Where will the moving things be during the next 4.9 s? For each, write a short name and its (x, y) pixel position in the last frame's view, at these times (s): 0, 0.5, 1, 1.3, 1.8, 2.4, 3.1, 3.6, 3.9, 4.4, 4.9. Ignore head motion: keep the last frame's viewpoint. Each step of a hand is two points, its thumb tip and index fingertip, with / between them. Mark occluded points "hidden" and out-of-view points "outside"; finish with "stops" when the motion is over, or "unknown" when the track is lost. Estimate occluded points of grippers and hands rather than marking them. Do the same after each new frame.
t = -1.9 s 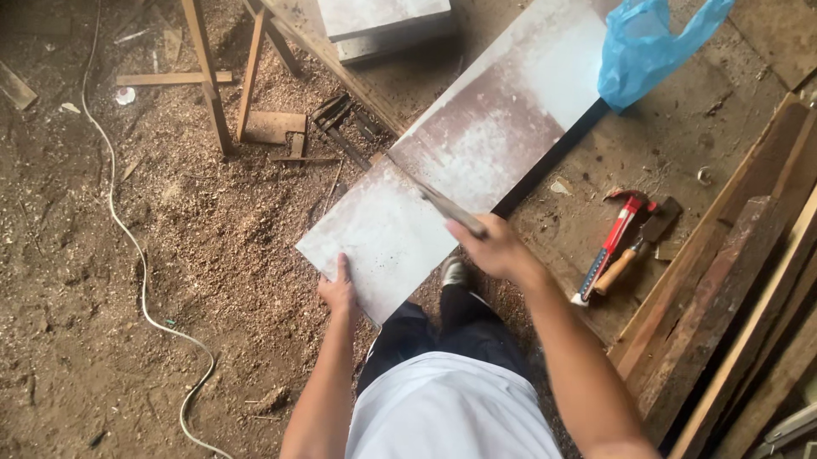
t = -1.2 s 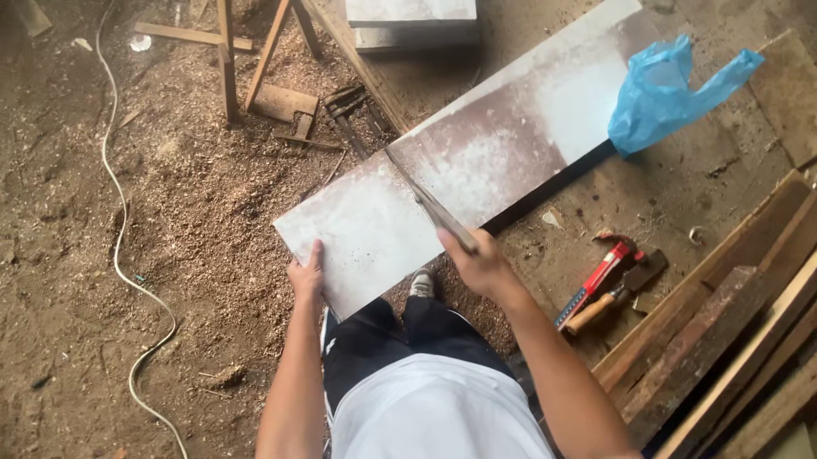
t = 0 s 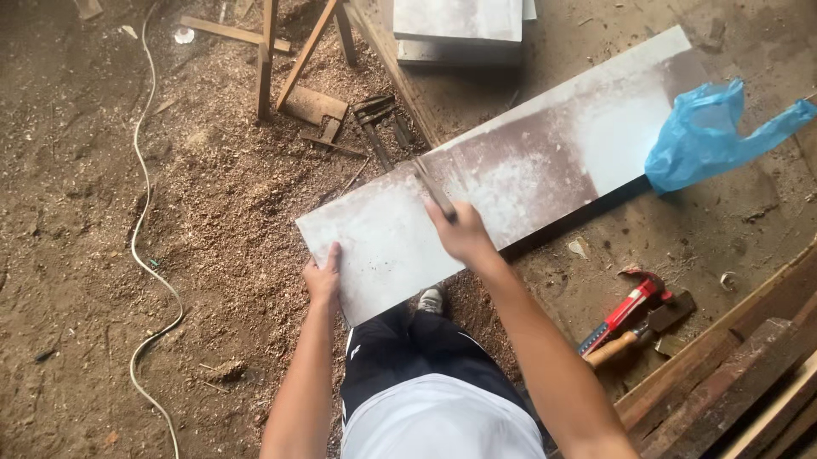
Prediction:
hand saw with wooden handle: (425, 179) (414, 161) (448, 221) (410, 148) (441, 210) (456, 237) (446, 218) (416, 154) (455, 228) (420, 153) (434, 192)
right hand: (428, 205)/(437, 230) (418, 187)/(426, 210) (463, 261)/(467, 285) (408, 168)/(420, 195) (451, 245)/(459, 269) (469, 278)/(475, 304) (458, 265)/(468, 287) (413, 175)/(424, 202) (467, 273)/(478, 302) (420, 183)/(435, 214) (436, 223)/(444, 250)

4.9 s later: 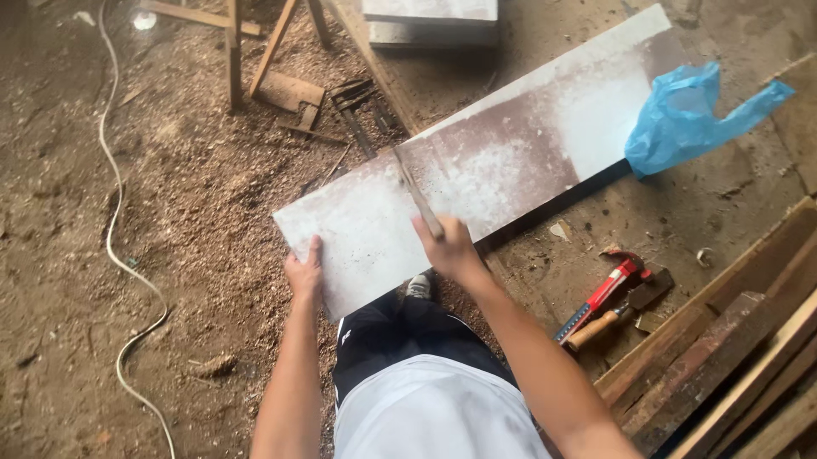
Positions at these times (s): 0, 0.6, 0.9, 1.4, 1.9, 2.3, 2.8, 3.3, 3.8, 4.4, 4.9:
hand saw with wooden handle: (412, 187) (449, 233) (393, 145) (441, 223) (415, 195) (411, 162) (443, 206) (394, 132) (417, 175) (444, 220) (394, 140)
right hand: (416, 219)/(425, 246) (468, 284)/(481, 312) (393, 168)/(407, 193) (458, 275)/(470, 301) (417, 229)/(432, 250) (414, 187)/(420, 211) (454, 248)/(463, 274) (385, 148)/(399, 177) (427, 206)/(439, 234) (455, 260)/(469, 288) (392, 163)/(404, 189)

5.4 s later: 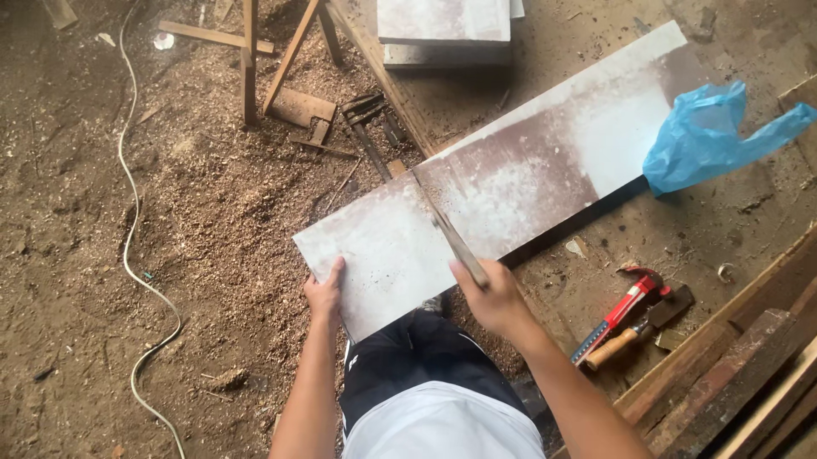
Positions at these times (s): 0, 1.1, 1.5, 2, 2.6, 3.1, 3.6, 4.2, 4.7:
hand saw with wooden handle: (443, 223) (412, 169) (455, 243) (444, 236) (421, 185) (443, 212) (472, 256) (432, 209) (432, 200)
right hand: (454, 264)/(472, 289) (410, 198)/(425, 225) (469, 283)/(478, 310) (457, 283)/(468, 311) (423, 215)/(435, 241) (455, 244)/(463, 271) (495, 306)/(505, 333) (432, 239)/(443, 256) (441, 227)/(453, 253)

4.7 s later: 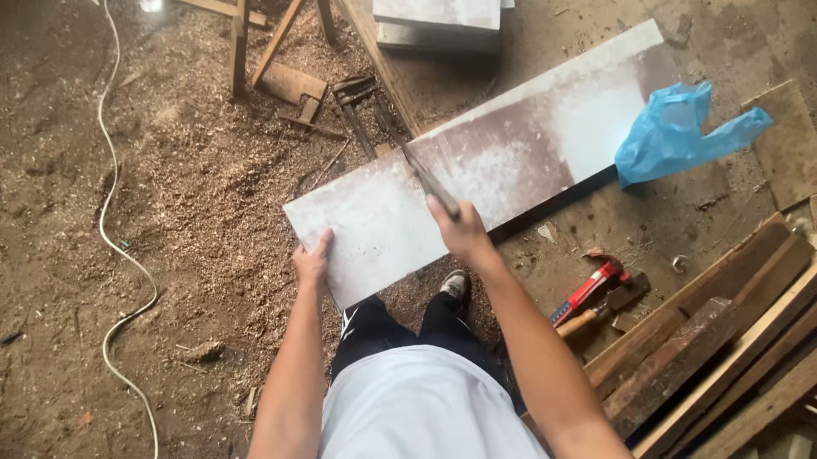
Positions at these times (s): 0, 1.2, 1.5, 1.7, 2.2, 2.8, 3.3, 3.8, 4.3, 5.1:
hand saw with wooden handle: (424, 177) (464, 241) (414, 156) (407, 148) (420, 174) (439, 200) (421, 191) (408, 148) (445, 215) (429, 196)
right hand: (431, 203)/(440, 230) (485, 291)/(493, 316) (421, 179)/(429, 201) (410, 168)/(422, 192) (431, 202)/(440, 226) (454, 231)/(460, 256) (428, 219)/(435, 243) (410, 165)/(421, 192) (464, 252)/(471, 276) (436, 226)/(445, 249)

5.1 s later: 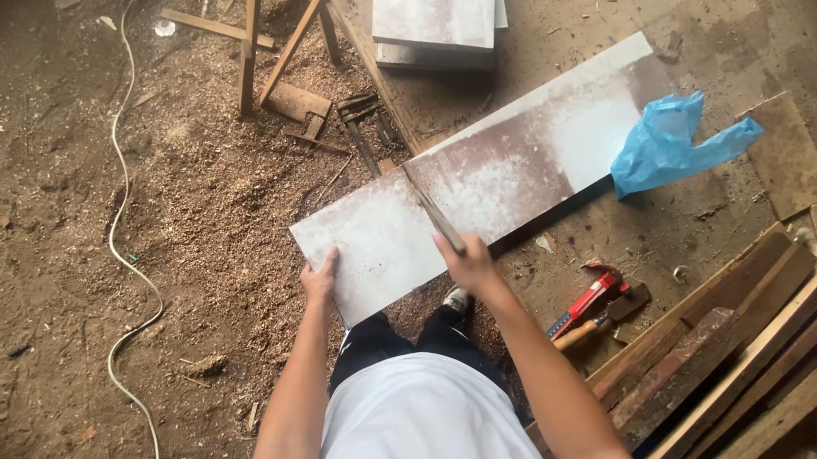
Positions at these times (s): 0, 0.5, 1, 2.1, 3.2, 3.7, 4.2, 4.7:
hand saw with wooden handle: (428, 207) (428, 215) (419, 187) (448, 242) (404, 173) (428, 206) (452, 245) (406, 166)
right hand: (435, 236)/(445, 259) (434, 251)/(449, 278) (423, 208)/(436, 234) (464, 282)/(469, 303) (404, 196)/(420, 220) (437, 239)/(445, 262) (467, 287)/(478, 313) (409, 190)/(423, 214)

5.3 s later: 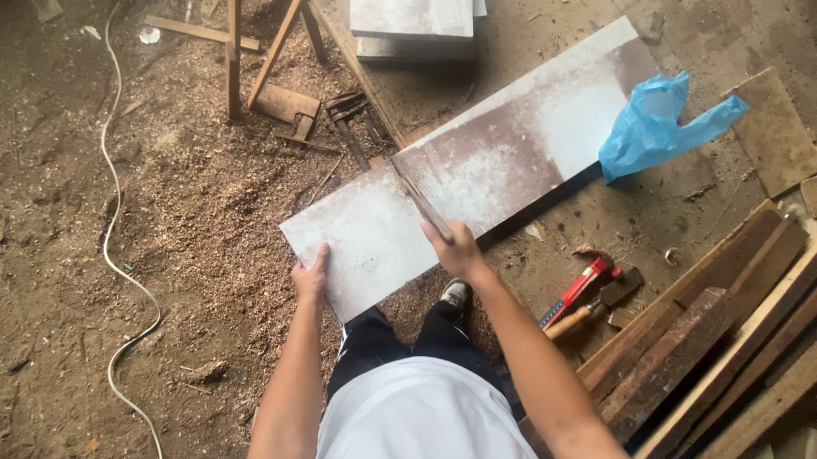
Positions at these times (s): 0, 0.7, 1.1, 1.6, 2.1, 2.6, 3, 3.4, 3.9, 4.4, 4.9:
hand saw with wooden handle: (415, 195) (432, 215) (415, 181) (408, 180) (453, 247) (410, 186) (459, 255) (406, 179) (426, 206) (454, 243) (410, 182)
right hand: (424, 224)/(435, 250) (446, 247)/(454, 270) (424, 210)/(435, 235) (422, 210)/(432, 233) (473, 290)/(487, 317) (414, 206)/(428, 230) (479, 297)/(485, 321) (413, 205)/(425, 230) (434, 240)/(446, 266) (474, 289)/(480, 309) (412, 203)/(425, 230)

